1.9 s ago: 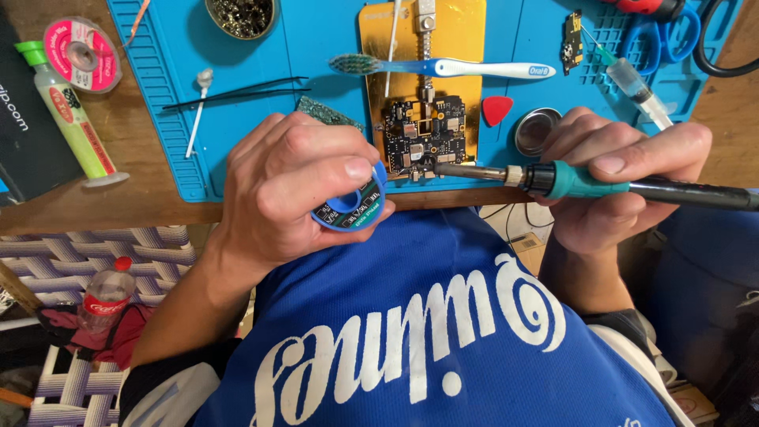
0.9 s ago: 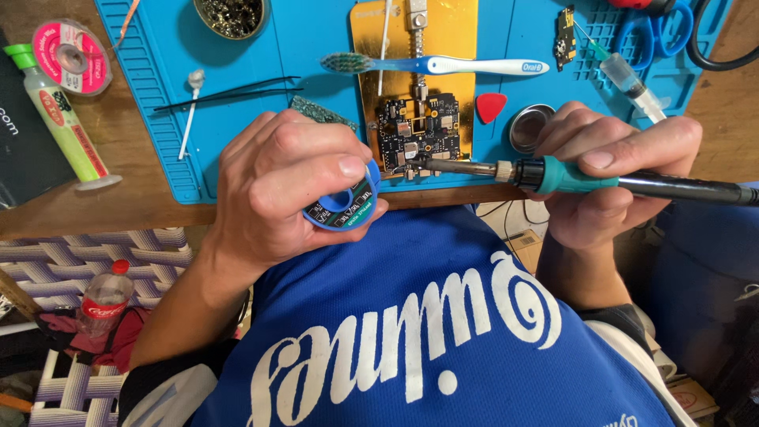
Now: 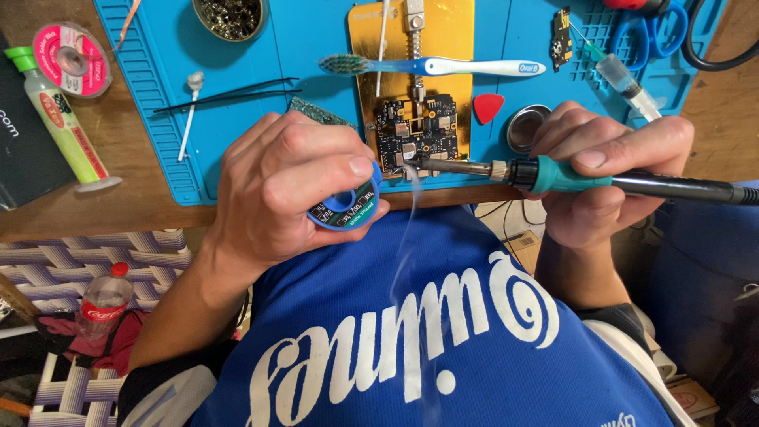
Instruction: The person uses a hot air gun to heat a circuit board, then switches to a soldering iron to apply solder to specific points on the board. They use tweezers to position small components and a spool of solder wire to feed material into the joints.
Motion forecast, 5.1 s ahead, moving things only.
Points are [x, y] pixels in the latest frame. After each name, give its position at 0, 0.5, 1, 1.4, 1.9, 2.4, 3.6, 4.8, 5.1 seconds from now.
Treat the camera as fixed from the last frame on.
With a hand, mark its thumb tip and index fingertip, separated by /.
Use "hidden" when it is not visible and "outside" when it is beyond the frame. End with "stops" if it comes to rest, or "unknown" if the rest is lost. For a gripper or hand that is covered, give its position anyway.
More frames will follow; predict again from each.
soldering iron with teal grip: [570, 177] [569, 177] [695, 179] [670, 162] [580, 186] [546, 190] [518, 192] [524, 192] [532, 190]
blue solder wire spool: [344, 197] [345, 194] [244, 225] [232, 207] [234, 197] [246, 177] stops
left hand: [392, 195]/[366, 164] [393, 188]/[373, 159] [300, 219]/[249, 193] [270, 184]/[220, 154] [271, 166]/[226, 139] [289, 155]/[237, 124] [280, 155]/[249, 117] stops
right hand: [611, 197]/[600, 160] [610, 195]/[599, 160] [713, 216]/[723, 178] [680, 188]/[681, 171] [587, 210]/[609, 171] [566, 204]/[578, 180] [523, 205]/[539, 178] [535, 203]/[550, 180] [548, 200]/[562, 178]

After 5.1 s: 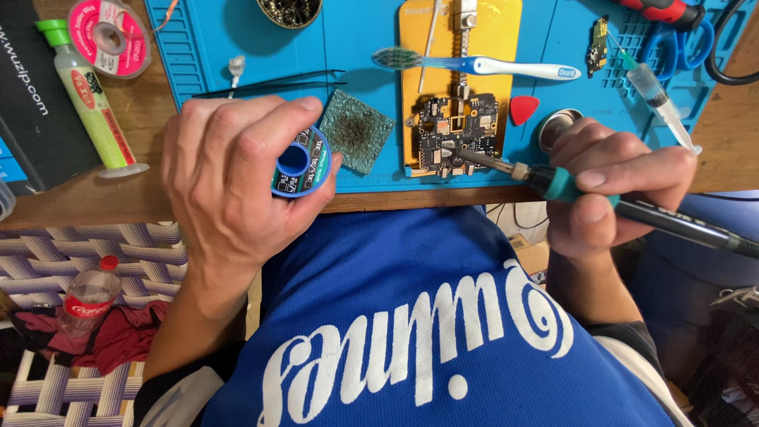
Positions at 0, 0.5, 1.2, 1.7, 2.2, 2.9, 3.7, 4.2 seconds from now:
soldering iron with teal grip: [576, 190] [572, 183] [571, 187] [557, 186] [564, 188] [559, 188] [574, 187] [572, 188]
right hand: [596, 200]/[605, 179] [588, 197]/[600, 172] [585, 201]/[599, 177] [568, 202]/[581, 177] [576, 202]/[587, 179] [573, 199]/[584, 178] [593, 194]/[604, 175] [589, 198]/[595, 180]

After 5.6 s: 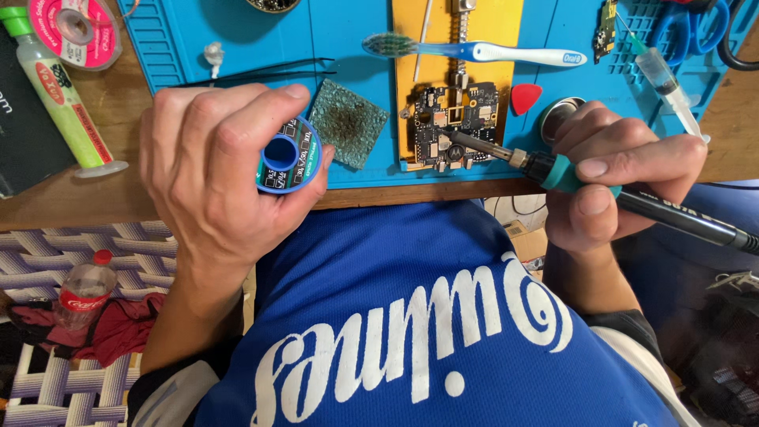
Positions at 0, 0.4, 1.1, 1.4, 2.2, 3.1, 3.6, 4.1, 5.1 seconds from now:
soldering iron with teal grip: [579, 179] [585, 183] [583, 190] [597, 178] [562, 185] [565, 190] [649, 163] [686, 166] [609, 130]
blue solder wire spool: [286, 154] [286, 155] [286, 154] [285, 154] [284, 154] [286, 154] [286, 153] [284, 173] [285, 190]
left hand: [327, 132]/[293, 92] [327, 134]/[293, 91] [327, 134]/[293, 90] [327, 133]/[293, 89] [325, 132]/[291, 90] [324, 133]/[293, 89] [326, 138]/[293, 91] [332, 162]/[290, 124] [329, 172]/[295, 144]
right hand: [601, 188]/[608, 171] [604, 189]/[614, 172] [606, 199]/[615, 179] [621, 209]/[615, 169] [579, 202]/[587, 178] [580, 206]/[598, 180] [692, 191]/[677, 159] [751, 205]/[714, 150] [677, 135]/[628, 99]

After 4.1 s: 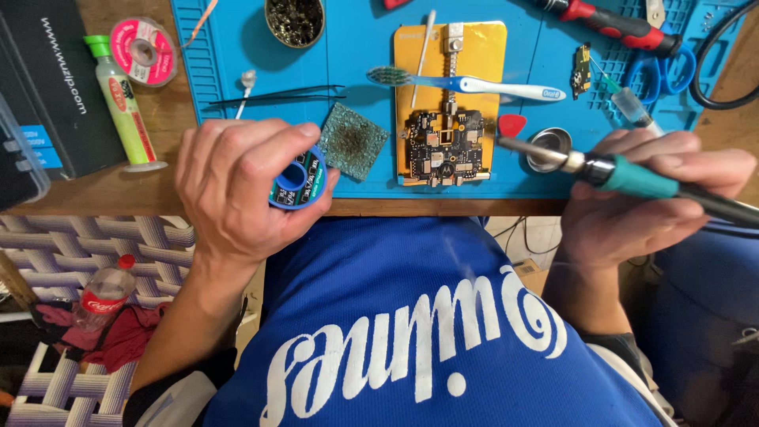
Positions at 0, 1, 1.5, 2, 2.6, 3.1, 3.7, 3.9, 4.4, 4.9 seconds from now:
soldering iron with teal grip: [640, 180] [568, 146] [634, 137] [634, 171] [672, 184] [681, 168] [682, 170] [661, 186] [654, 188] [653, 166]
blue solder wire spool: [296, 178] [296, 193] [301, 170] [284, 164] [271, 178] [266, 164] stops
left hand: [335, 166]/[302, 130] [332, 174]/[305, 147] [331, 168]/[306, 131] [294, 172]/[303, 153] [296, 199]/[276, 170] [215, 56]/outside [219, 61]/[203, 60] [225, 26]/[209, 39] [235, 23]/[216, 43] [238, 46]/[219, 50]
right hand: [692, 212]/[666, 168] [616, 147]/[587, 122] [715, 158]/[665, 123] [691, 185]/[655, 156] [702, 211]/[705, 168] [718, 212]/[708, 157] [710, 204]/[707, 165] [701, 225]/[691, 180] [694, 222]/[676, 182] [656, 190]/[676, 159]

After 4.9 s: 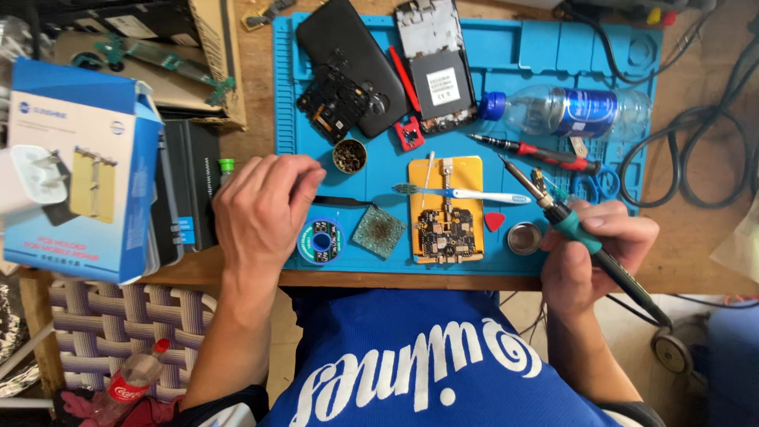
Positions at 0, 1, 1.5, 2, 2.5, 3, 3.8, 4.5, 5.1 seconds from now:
soldering iron with teal grip: [579, 234] [570, 240] [565, 240] [572, 255] [571, 248] [567, 253] [562, 243] [591, 242] [516, 259]
round tin of brass wool: [349, 155] [349, 155] [349, 155] [349, 155] [349, 155] [349, 155] [349, 155] [349, 155] [393, 237]
left hand: [324, 168]/[311, 170] [315, 196]/[310, 181] [294, 207]/[309, 199] [301, 217]/[313, 210] [301, 228]/[313, 219] [316, 224]/[324, 208] [312, 185]/[303, 158] [364, 171]/[339, 135] [397, 238]/[399, 212]
right hand: [581, 247]/[595, 230] [574, 257]/[588, 236] [569, 258]/[580, 236] [573, 270]/[584, 249] [571, 263]/[582, 242] [567, 268]/[578, 247] [560, 260]/[572, 234] [616, 263]/[608, 232] [525, 280]/[513, 250]

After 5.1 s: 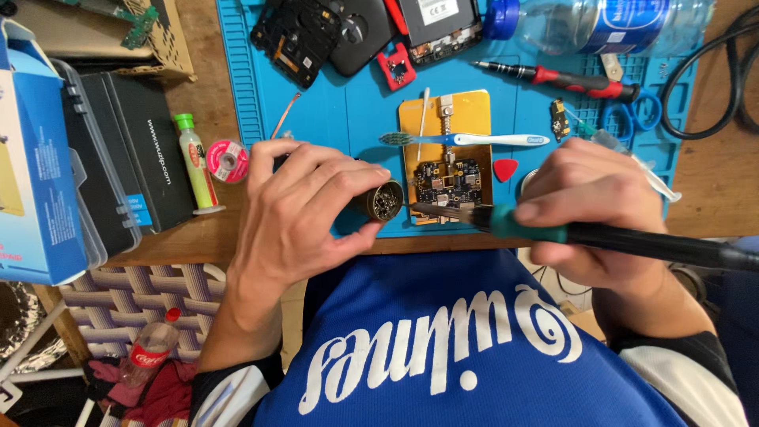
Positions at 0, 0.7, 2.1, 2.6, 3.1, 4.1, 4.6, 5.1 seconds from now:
soldering iron with teal grip: [530, 225] [490, 214] [494, 219] [456, 214] [453, 215] [570, 170] [568, 175] [574, 167]
blue solder wire spool: [302, 212] [302, 212] hidden hidden [303, 159] [292, 165] stops
round tin of brass wool: [381, 200] [366, 197] [361, 203] [358, 198] [339, 194] [322, 205] stops
black tweezers: [324, 158] [324, 158] [324, 158] [324, 158] [309, 113] [302, 113] stops
left hand: [383, 204]/[382, 173] [371, 208]/[356, 173] [363, 227]/[355, 171] [356, 226]/[359, 177] [274, 197]/[297, 193] [370, 224]/[361, 237] [377, 204]/[361, 232] [285, 198]/[308, 202]
right hand: [541, 252]/[526, 213] [496, 240]/[491, 202] [488, 247]/[488, 206] [441, 241]/[443, 205] [441, 241]/[442, 203] [587, 196]/[596, 151] [582, 197]/[594, 155] [579, 149]/[593, 151]

